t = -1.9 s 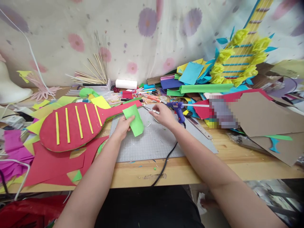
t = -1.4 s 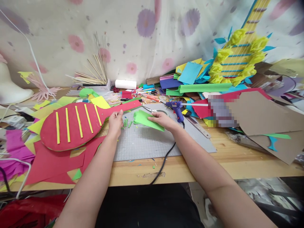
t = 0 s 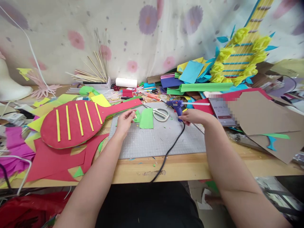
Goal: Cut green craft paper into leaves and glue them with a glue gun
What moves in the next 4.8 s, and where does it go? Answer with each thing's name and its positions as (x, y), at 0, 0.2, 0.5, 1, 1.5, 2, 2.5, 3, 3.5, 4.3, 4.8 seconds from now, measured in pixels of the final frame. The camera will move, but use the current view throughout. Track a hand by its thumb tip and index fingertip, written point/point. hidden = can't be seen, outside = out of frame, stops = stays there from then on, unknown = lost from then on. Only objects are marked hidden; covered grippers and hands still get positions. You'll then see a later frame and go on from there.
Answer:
blue hot glue gun: (177, 106) (177, 106) (178, 101) (159, 115) (157, 116) (157, 115) (157, 115) (158, 114) (159, 113) (156, 117) (177, 105)
left hand: (136, 112)/(137, 111) (138, 113)/(137, 111) (139, 115)/(137, 113) (139, 116)/(138, 115) (139, 116)/(139, 115) (140, 116)/(139, 116) (140, 116)/(140, 116) (141, 116)/(140, 117) (141, 116)/(140, 117) (141, 116)/(140, 117) (138, 112)/(137, 114)
right hand: (177, 117)/(184, 122) (175, 114)/(181, 113) (172, 107)/(173, 108) (156, 119)/(159, 126) (154, 120)/(158, 126) (154, 120)/(159, 125) (154, 120)/(159, 125) (154, 118)/(159, 124) (154, 116)/(160, 122) (153, 122)/(158, 126) (171, 107)/(175, 111)

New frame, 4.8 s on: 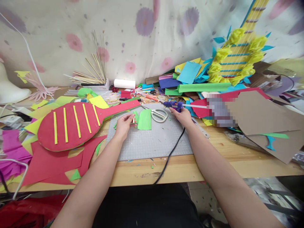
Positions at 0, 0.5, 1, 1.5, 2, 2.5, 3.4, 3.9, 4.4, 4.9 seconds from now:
green craft paper sheet: (145, 120) (145, 120) (142, 119) (144, 121) (139, 113) (141, 111) (140, 112) (135, 110) (134, 108) (135, 112)
short wooden stick: (133, 119) (135, 118) (134, 117) (146, 117) (141, 121) hidden hidden hidden hidden hidden
left hand: (136, 114)/(135, 115) (136, 113)/(136, 114) (134, 113)/(136, 113) (140, 121)/(137, 123) (138, 120)/(137, 118) (143, 121)/(141, 122) (141, 122)/(141, 121) (138, 116)/(137, 115) (137, 115)/(136, 114) (134, 115)/(138, 114)
right hand: (169, 107)/(173, 111) (165, 121)/(172, 118) (132, 124)/(135, 109) (143, 122)/(148, 111) (143, 127)/(140, 115) (144, 126)/(137, 115) (142, 127)/(137, 118) (143, 119)/(147, 107) (137, 120)/(146, 113) (141, 118)/(150, 113)

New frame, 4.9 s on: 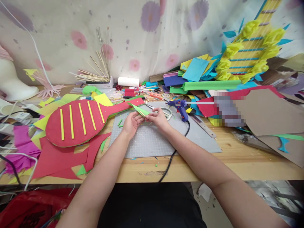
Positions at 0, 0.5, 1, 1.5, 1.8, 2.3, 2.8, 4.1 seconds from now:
green craft paper sheet: (139, 110) (141, 110) (144, 106) (144, 105) (144, 106) (143, 104) (143, 106) (145, 105)
left hand: (138, 113)/(142, 112) (145, 115)/(143, 113) (144, 116)/(141, 115) (142, 116)/(140, 115) (144, 115)/(140, 115) (144, 115)/(142, 114) (144, 115)/(142, 114) (147, 117)/(143, 115)

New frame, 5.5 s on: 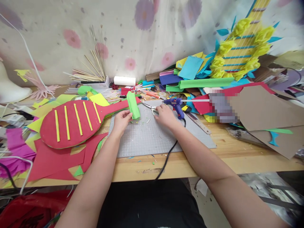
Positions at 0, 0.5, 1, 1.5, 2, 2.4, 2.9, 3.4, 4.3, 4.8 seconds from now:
white-handled scissors: (153, 109) (154, 110) (153, 111) (152, 116) (149, 116) (151, 116) (153, 117) (150, 117) (152, 112) (154, 114)
green craft paper sheet: (133, 105) (124, 100) (127, 101) (132, 104) (134, 108) (135, 108) (135, 109) (137, 108) (139, 99) (139, 99)
small green paper piece: hidden hidden hidden hidden hidden hidden hidden hidden (135, 114) (144, 119)
left hand: (135, 112)/(132, 112) (123, 108)/(119, 108) (126, 110)/(124, 108) (130, 113)/(130, 111) (133, 115)/(132, 114) (133, 116)/(132, 115) (134, 117)/(133, 115) (135, 117)/(134, 115) (135, 113)/(133, 112) (143, 118)/(142, 116)
right hand: (155, 115)/(155, 111) (159, 113)/(160, 112) (150, 117)/(151, 113) (151, 122)/(153, 120) (149, 123)/(155, 121) (151, 122)/(157, 120) (152, 124)/(160, 121) (150, 123)/(158, 120) (155, 115)/(157, 112) (144, 119)/(146, 109)

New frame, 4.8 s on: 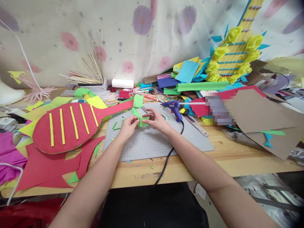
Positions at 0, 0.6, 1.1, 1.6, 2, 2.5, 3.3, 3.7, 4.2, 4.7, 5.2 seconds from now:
white-handled scissors: (152, 113) (152, 113) (152, 113) (152, 113) (153, 118) (156, 114) (146, 122) (141, 122) (139, 120) (139, 119) (137, 118)
small green paper piece: (142, 122) (142, 120) (135, 116) (136, 116) (133, 113) (130, 112) (124, 111) (126, 111) stops
left hand: (141, 121)/(141, 119) (139, 119)/(138, 118) (135, 115)/(132, 115) (136, 116)/(133, 115) (132, 113)/(129, 113) (128, 112)/(126, 112) (122, 111)/(120, 111) (124, 112)/(122, 111) stops
right hand: (142, 122)/(144, 112) (144, 119)/(147, 114) (165, 120)/(174, 123) (169, 112)/(176, 110) (156, 119)/(160, 117) (156, 116)/(159, 118) (144, 125)/(149, 130) (140, 127)/(147, 128) (137, 124)/(143, 126) (136, 122)/(142, 125) (135, 121)/(142, 125)

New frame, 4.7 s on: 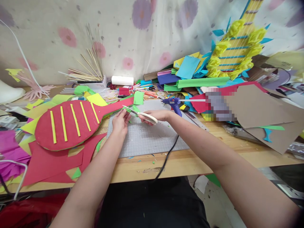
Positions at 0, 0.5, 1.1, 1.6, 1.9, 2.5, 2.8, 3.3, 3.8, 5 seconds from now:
white-handled scissors: (141, 115) (140, 114) (144, 113) (153, 118) stops
blue hot glue gun: (173, 103) (173, 103) (173, 103) (173, 103) (173, 100) (156, 112) (155, 113) (156, 112) (157, 111) (171, 103)
small green paper piece: (127, 109) (126, 109) (125, 110) (128, 110) (130, 112) (134, 111) (134, 112) (135, 111) (137, 111) (134, 111)
left hand: (126, 110)/(125, 109) (125, 110)/(124, 109) (125, 110)/(123, 110) (133, 110)/(129, 110) (136, 112)/(131, 112) (135, 111)/(131, 111) (136, 111)/(132, 111) (138, 111)/(133, 112) (140, 113)/(136, 112) (134, 110)/(131, 109)
right hand: (137, 119)/(143, 122) (136, 118)/(143, 122) (144, 117)/(150, 117) (171, 111)/(179, 113) (169, 103)/(171, 105) (151, 117)/(154, 119) (151, 117)/(153, 118) (152, 117)/(152, 115) (152, 115)/(155, 118) (168, 108)/(178, 106)

